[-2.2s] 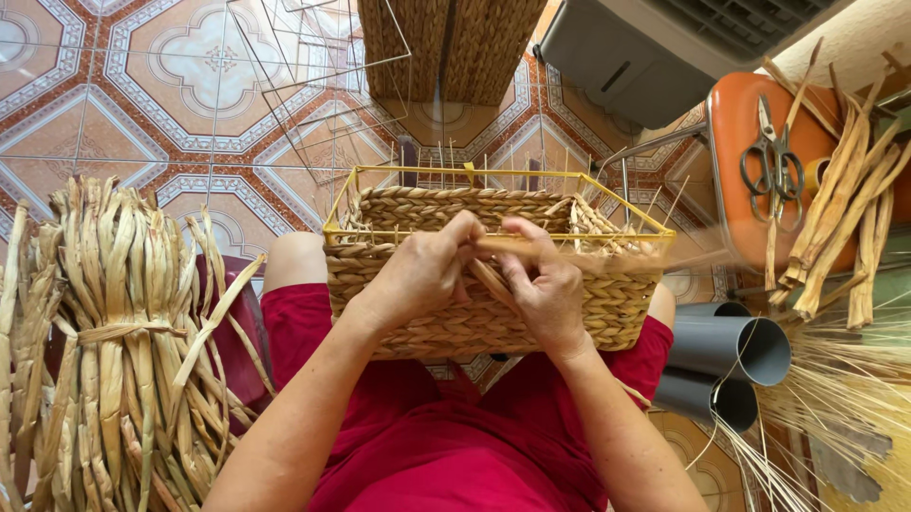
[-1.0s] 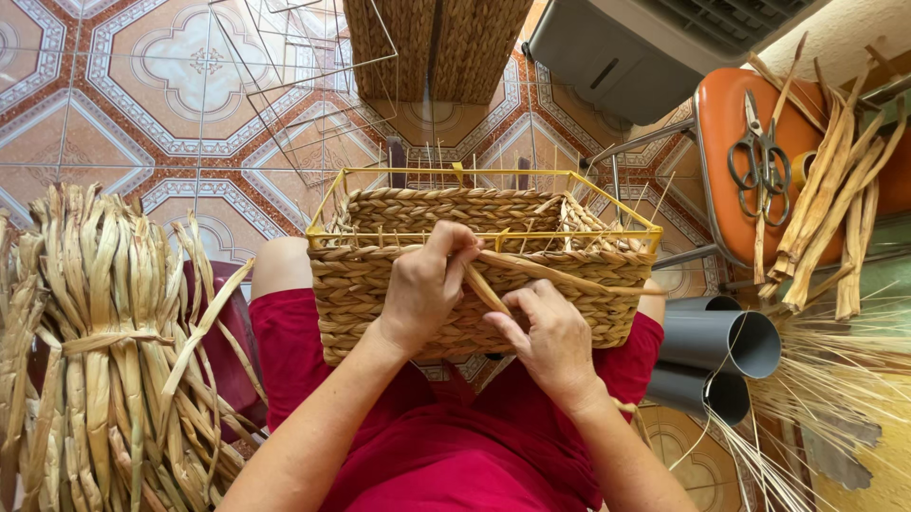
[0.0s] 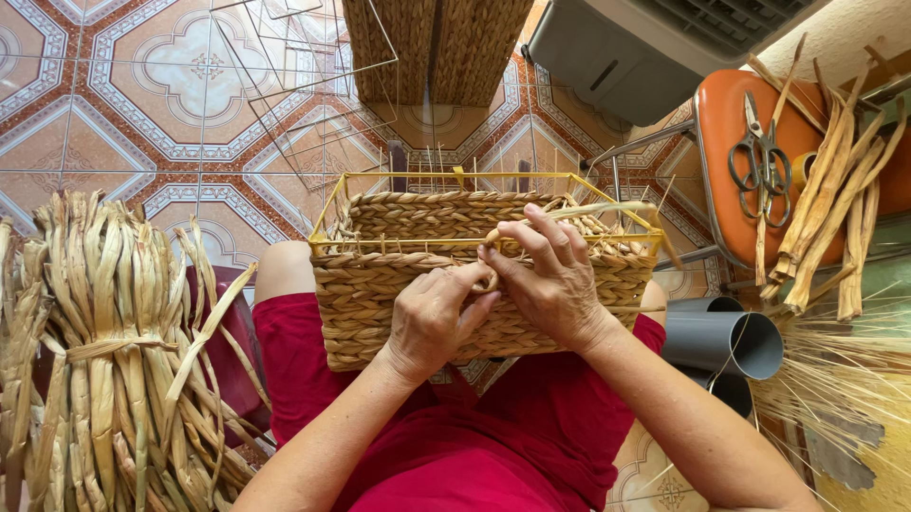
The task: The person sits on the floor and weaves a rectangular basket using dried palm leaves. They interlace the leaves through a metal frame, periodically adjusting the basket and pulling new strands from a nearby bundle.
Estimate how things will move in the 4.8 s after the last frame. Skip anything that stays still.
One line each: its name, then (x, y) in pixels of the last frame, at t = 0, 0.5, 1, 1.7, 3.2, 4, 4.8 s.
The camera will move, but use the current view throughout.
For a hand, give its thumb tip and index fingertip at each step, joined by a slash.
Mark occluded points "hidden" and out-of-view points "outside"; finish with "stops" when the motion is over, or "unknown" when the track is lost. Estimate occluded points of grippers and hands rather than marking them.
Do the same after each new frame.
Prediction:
shorter dried palm strand: (542, 294) (559, 309) (576, 318) (569, 331) (591, 340) (587, 339) (580, 343)
long dried palm strand: (598, 209) (609, 178) (496, 268) (403, 344) (420, 334) (540, 194) (572, 140)
left hand: (490, 294)/(482, 269) (493, 279)/(484, 259) (489, 280)/(482, 256) (492, 271)/(485, 255) (470, 264)/(468, 251) (463, 259)/(460, 237) (459, 260)/(455, 229)
right hand: (501, 268)/(487, 248) (552, 231)/(556, 211) (506, 280)/(492, 273) (502, 243)/(476, 239) (504, 240)/(481, 235) (580, 184)/(586, 168) (522, 218)/(511, 219)

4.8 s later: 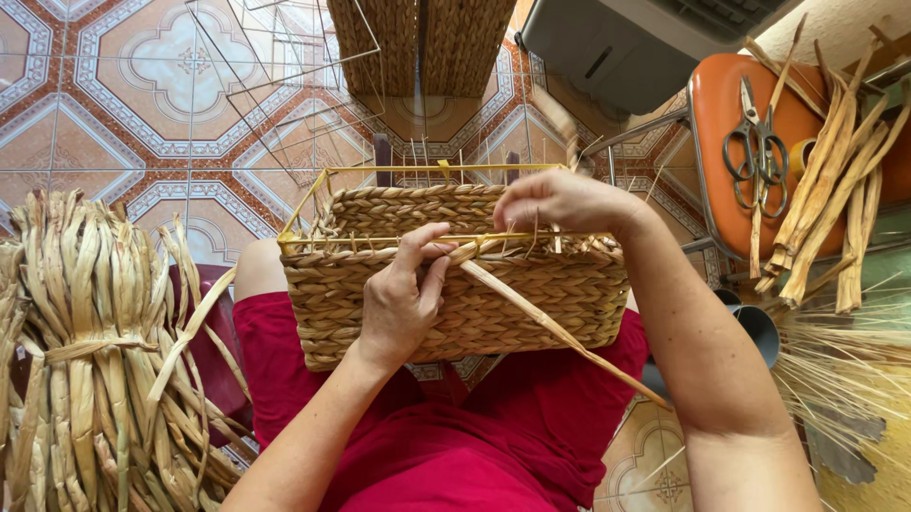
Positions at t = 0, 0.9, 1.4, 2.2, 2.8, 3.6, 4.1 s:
shorter dried palm strand: (567, 337) (556, 350) (562, 376) (549, 382) (530, 355) (539, 350) (615, 312)
long dried palm strand: (558, 128) (527, 241) (527, 255) (541, 272) (606, 337) (642, 357) (648, 362)
left hand: (443, 255)/(436, 223) (499, 272)/(491, 241) (506, 272)/(498, 270) (500, 307)/(518, 302) (463, 302)/(479, 276) (443, 273)/(463, 248) (480, 272)/(497, 252)
right hand: (510, 210)/(499, 211) (524, 215)/(510, 219) (524, 198)/(513, 201) (502, 290)/(495, 255) (527, 276)/(524, 265) (552, 299)/(552, 289) (549, 292)/(547, 265)

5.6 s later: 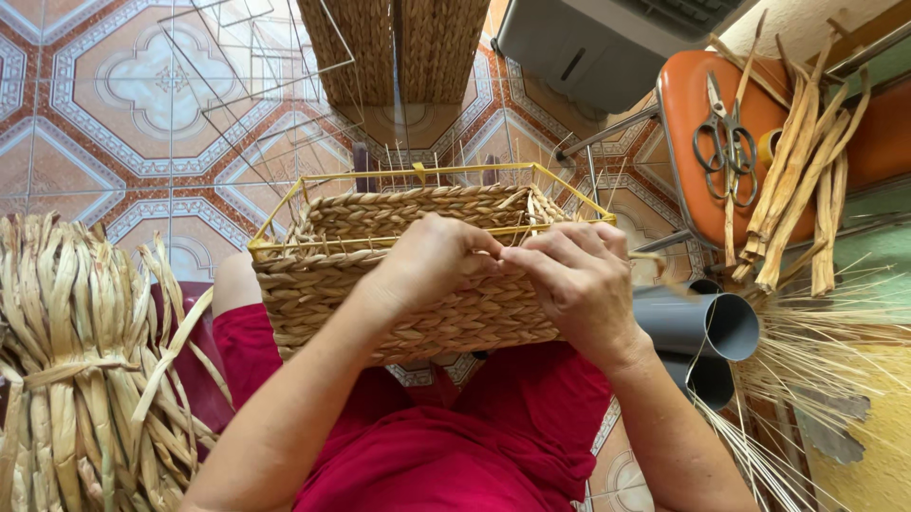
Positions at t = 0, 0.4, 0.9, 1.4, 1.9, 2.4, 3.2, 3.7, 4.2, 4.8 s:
woven rectangular basket with yellow metal frame: (434, 267) (437, 271) (431, 265) (430, 267) (431, 268) (433, 268) (441, 275) (420, 292) (422, 289) (461, 283)
shorter dried palm strand: (501, 262) (510, 291) (522, 330) (524, 320) (531, 260) (564, 248) (548, 287) stops
long dried palm strand: (648, 257) (597, 255) (535, 254) (554, 262) (564, 327) (575, 399) (554, 357) stops
left hand: (498, 254)/(500, 238) (481, 261)/(486, 251) (498, 260)/(504, 246) (477, 251)/(466, 240) (516, 262)/(507, 247) (511, 242)/(505, 239) (297, 277)/(252, 246) (244, 292)/(227, 270) (241, 318)/(228, 290) (72, 359)/(71, 353)
right hand: (524, 266)/(511, 252) (512, 251)/(516, 222) (532, 265)/(547, 241) (554, 263)/(564, 254) (557, 270)/(552, 255) (525, 262)/(524, 251) (631, 269)/(610, 254) (598, 304)/(585, 285) (620, 315)/(614, 306) (629, 316)/(622, 309)

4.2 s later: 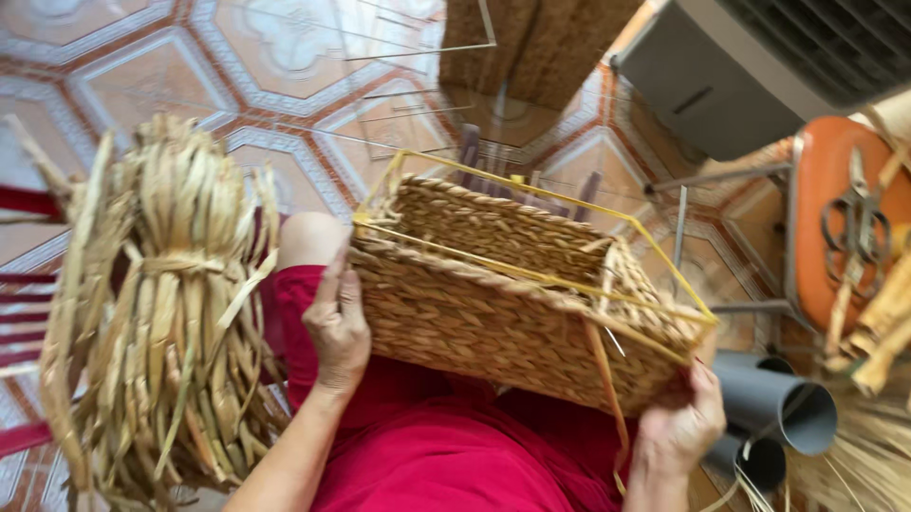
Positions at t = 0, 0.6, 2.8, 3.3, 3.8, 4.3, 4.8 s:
woven rectangular basket with yellow metal frame: (515, 287) (534, 291) stops
shorter dried palm strand: (641, 338) (641, 338) (652, 330) (598, 301) (638, 321) (680, 343) hidden
long dried palm strand: (612, 398) (612, 398) (625, 403) (606, 387) (583, 352) (581, 312) (723, 297)
dried palm strand: hidden hidden hidden (627, 309) (617, 297) (646, 319) (648, 329)
left hand: (353, 267)/(346, 237) (180, 259)/(180, 254) (605, 308)/(620, 289) (598, 309)/(609, 301) (599, 309)/(611, 302) (623, 298)/(625, 281) (625, 302)/(622, 299)

